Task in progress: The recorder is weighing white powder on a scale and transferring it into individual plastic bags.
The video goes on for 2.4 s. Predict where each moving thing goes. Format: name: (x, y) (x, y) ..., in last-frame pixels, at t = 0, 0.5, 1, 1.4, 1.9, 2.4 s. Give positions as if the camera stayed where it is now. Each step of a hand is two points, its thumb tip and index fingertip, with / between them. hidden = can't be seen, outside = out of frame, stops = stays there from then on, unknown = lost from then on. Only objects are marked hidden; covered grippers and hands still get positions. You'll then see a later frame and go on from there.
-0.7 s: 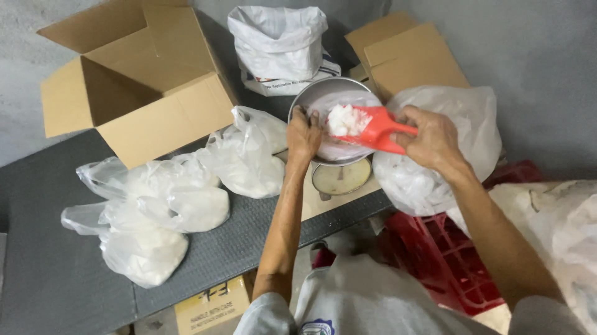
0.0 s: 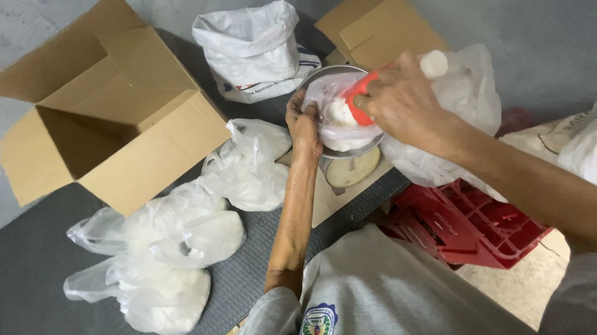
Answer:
red plastic scoop: (360, 99) (357, 99) (361, 98) (362, 100) (365, 97) (375, 96)
right hand: (374, 100)/(364, 98) (372, 105)/(361, 107) (378, 102)/(364, 101) (377, 113)/(370, 117) (386, 120)/(381, 123) (410, 104)/(398, 105)

